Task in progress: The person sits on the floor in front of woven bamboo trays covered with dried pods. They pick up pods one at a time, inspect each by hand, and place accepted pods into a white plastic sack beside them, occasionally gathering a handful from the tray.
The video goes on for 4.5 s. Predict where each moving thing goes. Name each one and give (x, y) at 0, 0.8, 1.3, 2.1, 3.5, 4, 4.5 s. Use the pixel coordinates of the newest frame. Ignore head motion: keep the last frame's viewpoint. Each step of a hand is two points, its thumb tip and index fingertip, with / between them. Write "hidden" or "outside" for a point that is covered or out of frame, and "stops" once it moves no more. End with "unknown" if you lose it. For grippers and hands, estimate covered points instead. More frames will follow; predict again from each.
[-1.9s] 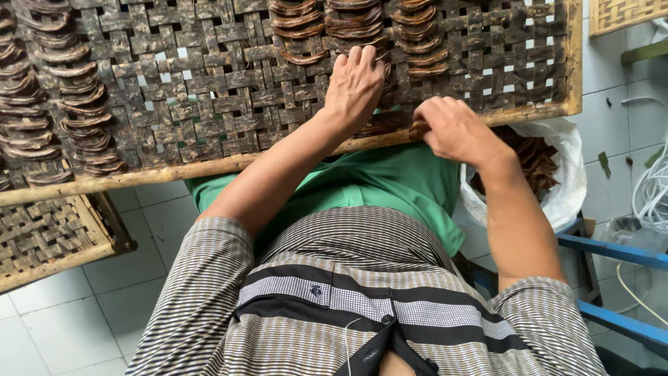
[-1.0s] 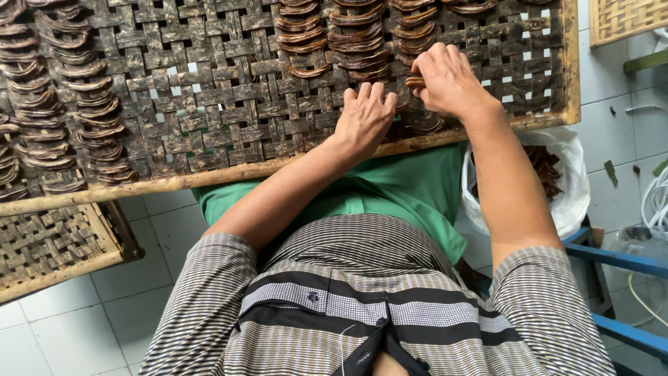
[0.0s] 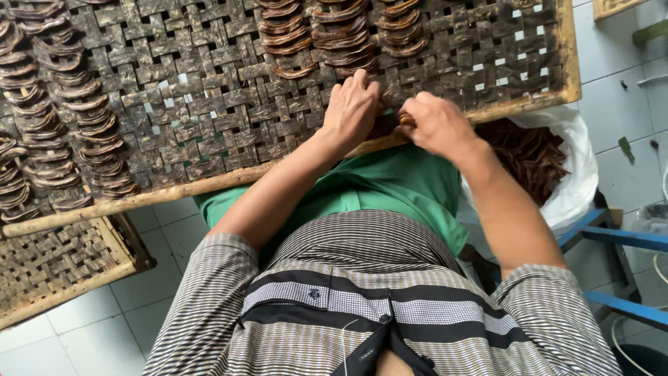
bunch of dark dried pods: (367, 89) (354, 71) (320, 59) (319, 5) outside outside (346, 17)
bunch of reddish-brown dried pods: (407, 121) (424, 88) (423, 30) (404, 20) (391, 20) outside outside
left hand: (378, 103)/(372, 96) (357, 58)/(354, 55) (331, 41)/(329, 48) (324, 5)/(324, 9) (349, 8)/outside (348, 5)/outside (348, 26)/(354, 9)
right hand: (400, 128)/(407, 114) (436, 54)/(434, 55) (402, 29)/(412, 23) (403, 19)/(408, 4) (400, 18)/(390, 10) outside outside

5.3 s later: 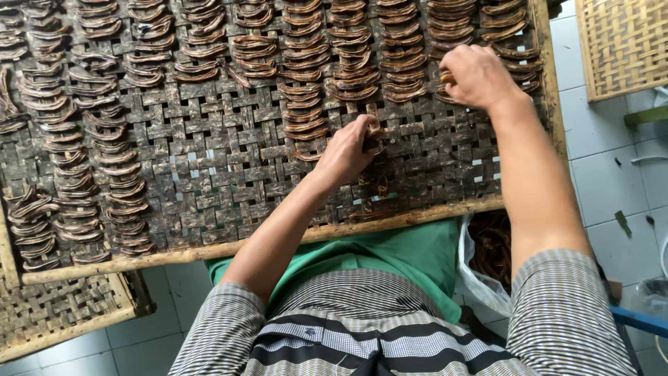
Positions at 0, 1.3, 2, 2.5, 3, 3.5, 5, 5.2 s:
white plastic sack of dried pods: (491, 256) (491, 256) (491, 256) (491, 256) (491, 256) (491, 256) (526, 259) (522, 257)
bunch of dark dried pods: (368, 134) (357, 158) (343, 151) (347, 160) (348, 175) (445, 207) hidden hidden
bunch of reddish-brown dried pods: (449, 77) (440, 100) (500, 54) (428, 138) (398, 163) (460, 208) hidden hidden
left hand: (373, 149)/(375, 121) (371, 165)/(383, 145) (342, 134)/(342, 124) (340, 143)/(347, 129) (349, 153)/(347, 146) (451, 184)/(445, 165) (466, 296)/(482, 284) (453, 296)/(478, 303)
right hand: (449, 82)/(450, 71) (439, 102)/(446, 93) (499, 63)/(504, 47) (433, 124)/(434, 113) (397, 148)/(398, 132) (449, 224)/(450, 183) (510, 271)/(542, 263) (475, 295)/(473, 292)

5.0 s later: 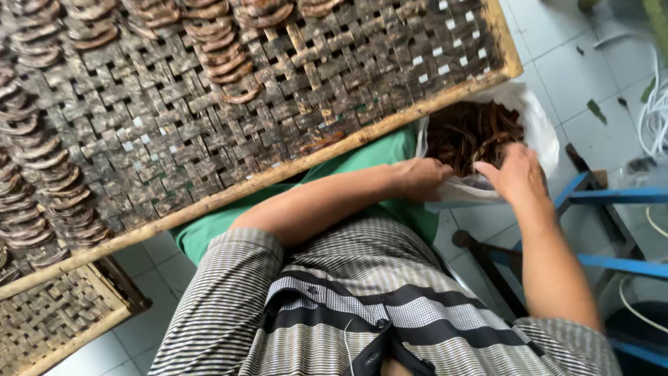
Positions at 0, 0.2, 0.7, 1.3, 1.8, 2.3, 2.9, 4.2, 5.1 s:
white plastic sack of dried pods: (486, 141) (482, 141) (461, 132) stops
handful of dark curved pods: hidden hidden hidden hidden hidden (211, 40) (189, 11) (148, 54) (157, 84)
handful of brown curved pods: hidden hidden hidden hidden (296, 143) (303, 149) (299, 13) (199, 78) (220, 96)
left hand: (438, 198)/(452, 182) (426, 202)/(452, 201) (345, 133)/(359, 120) (197, 122)/(188, 114) (238, 131)/(233, 121) (223, 60)/(216, 26) (203, 22)/outside (132, 44)/(135, 41) (141, 83)/(146, 76)
right hand: (478, 164)/(508, 147) (450, 196)/(449, 197) (391, 83)/(393, 73) (237, 55)/(239, 58) (308, 139)/(290, 133) (314, 151)/(301, 143) (286, 19)/(295, 25) (191, 74)/(178, 60) (208, 108)/(207, 101)

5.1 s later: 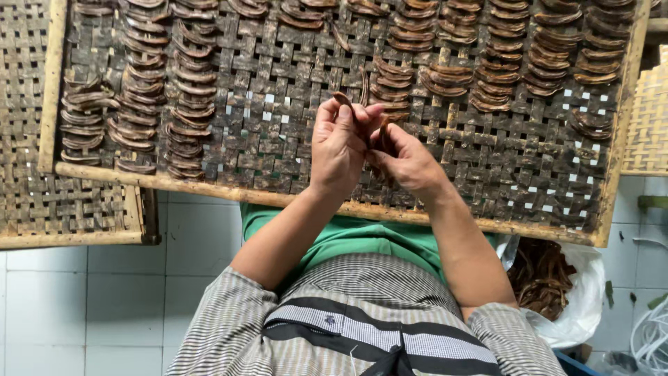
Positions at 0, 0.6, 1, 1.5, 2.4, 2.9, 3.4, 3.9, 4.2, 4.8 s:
handful of dark curved pods: (353, 115) (253, 83) (379, 148) (330, 158) (326, 149) (331, 131) (351, 142) (331, 133) (324, 139) (357, 132)
handful of brown curved pods: (384, 146) (416, 154) (417, 141) (403, 66) (390, 74) (396, 109) (406, 103) (382, 97) (387, 102) (399, 113)
left hand: (343, 107)/(348, 104) (249, 82)/(256, 74) (385, 149)/(386, 148) (331, 151)/(331, 145) (324, 127)/(332, 126) (337, 118)/(339, 116) (357, 137)/(359, 137) (318, 118)/(325, 120) (323, 120)/(328, 116) (360, 119)/(362, 118)
right hand: (368, 149)/(369, 142) (402, 147)/(405, 147) (406, 133)/(413, 133) (405, 73)/(408, 60) (391, 81)/(390, 72) (390, 100)/(389, 97) (398, 103)/(401, 102) (382, 102)/(382, 95) (394, 102)/(391, 96) (389, 108)/(394, 107)

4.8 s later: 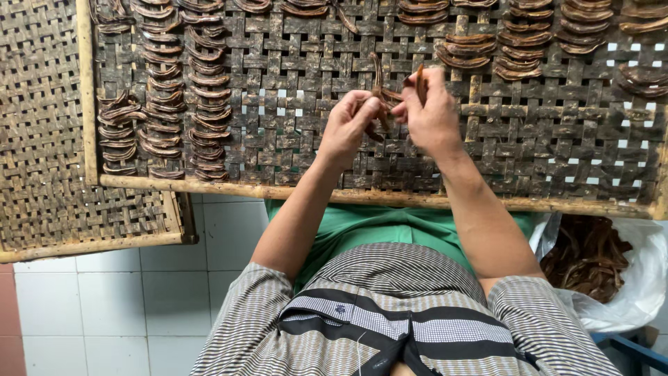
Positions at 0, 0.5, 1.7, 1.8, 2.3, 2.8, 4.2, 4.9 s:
handful of dark curved pods: (374, 115) (362, 84) (355, 146) (361, 165) (358, 149) (362, 110) (372, 185) (367, 182)
handful of brown curved pods: (416, 90) (392, 93) (465, 43) (466, 40) (503, 44) (493, 55) (522, 41) (512, 57)
left hand: (376, 102)/(378, 99) (366, 88)/(364, 79) (352, 118)/(365, 119) (358, 136)/(369, 140) (374, 135)/(363, 133) (358, 96)/(352, 90) (376, 174)/(382, 162) (373, 173)/(379, 159)
right hand: (405, 86)/(410, 84) (398, 97)/(393, 91) (481, 48)/(470, 36) (483, 46)/(467, 34) (500, 36)/(499, 40) (477, 54)/(485, 50) (527, 28)/(528, 28) (524, 60)/(516, 42)

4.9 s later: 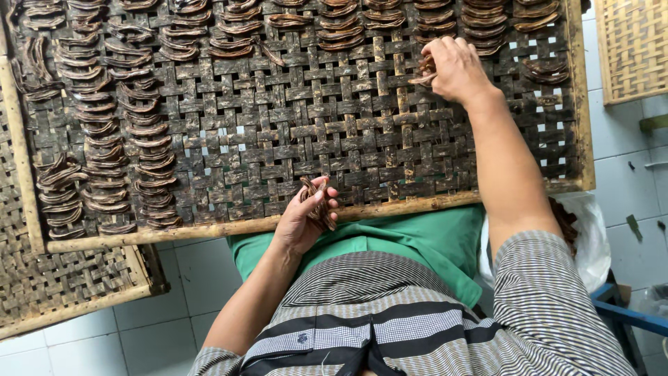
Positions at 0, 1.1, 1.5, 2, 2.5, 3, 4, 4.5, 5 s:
white plastic sack of dried pods: (572, 235) (572, 235) (572, 235) (572, 235) (563, 256) (562, 257) (542, 248) (553, 254) (534, 244)
handful of dark curved pods: (316, 203) (318, 199) (321, 189) (481, 186) hidden hidden hidden hidden hidden
handful of brown curved pods: (428, 67) (425, 88) (459, 80) (491, 182) (510, 226) hidden hidden hidden hidden
left hand: (319, 193)/(324, 178) (317, 189)/(323, 174) (315, 173)/(322, 161) (474, 164)/(499, 180) (480, 278)/(476, 254) (483, 277)/(470, 255) (474, 226)/(479, 210) (482, 287)/(471, 270) (485, 216)/(508, 197)
right hand: (438, 68)/(428, 53) (442, 87)/(426, 77) (453, 64)/(460, 66) (475, 181)/(488, 156) (502, 234)/(519, 209) (504, 215)/(526, 194) (542, 242)/(549, 233) (511, 296)/(502, 274) (566, 251)/(587, 257)

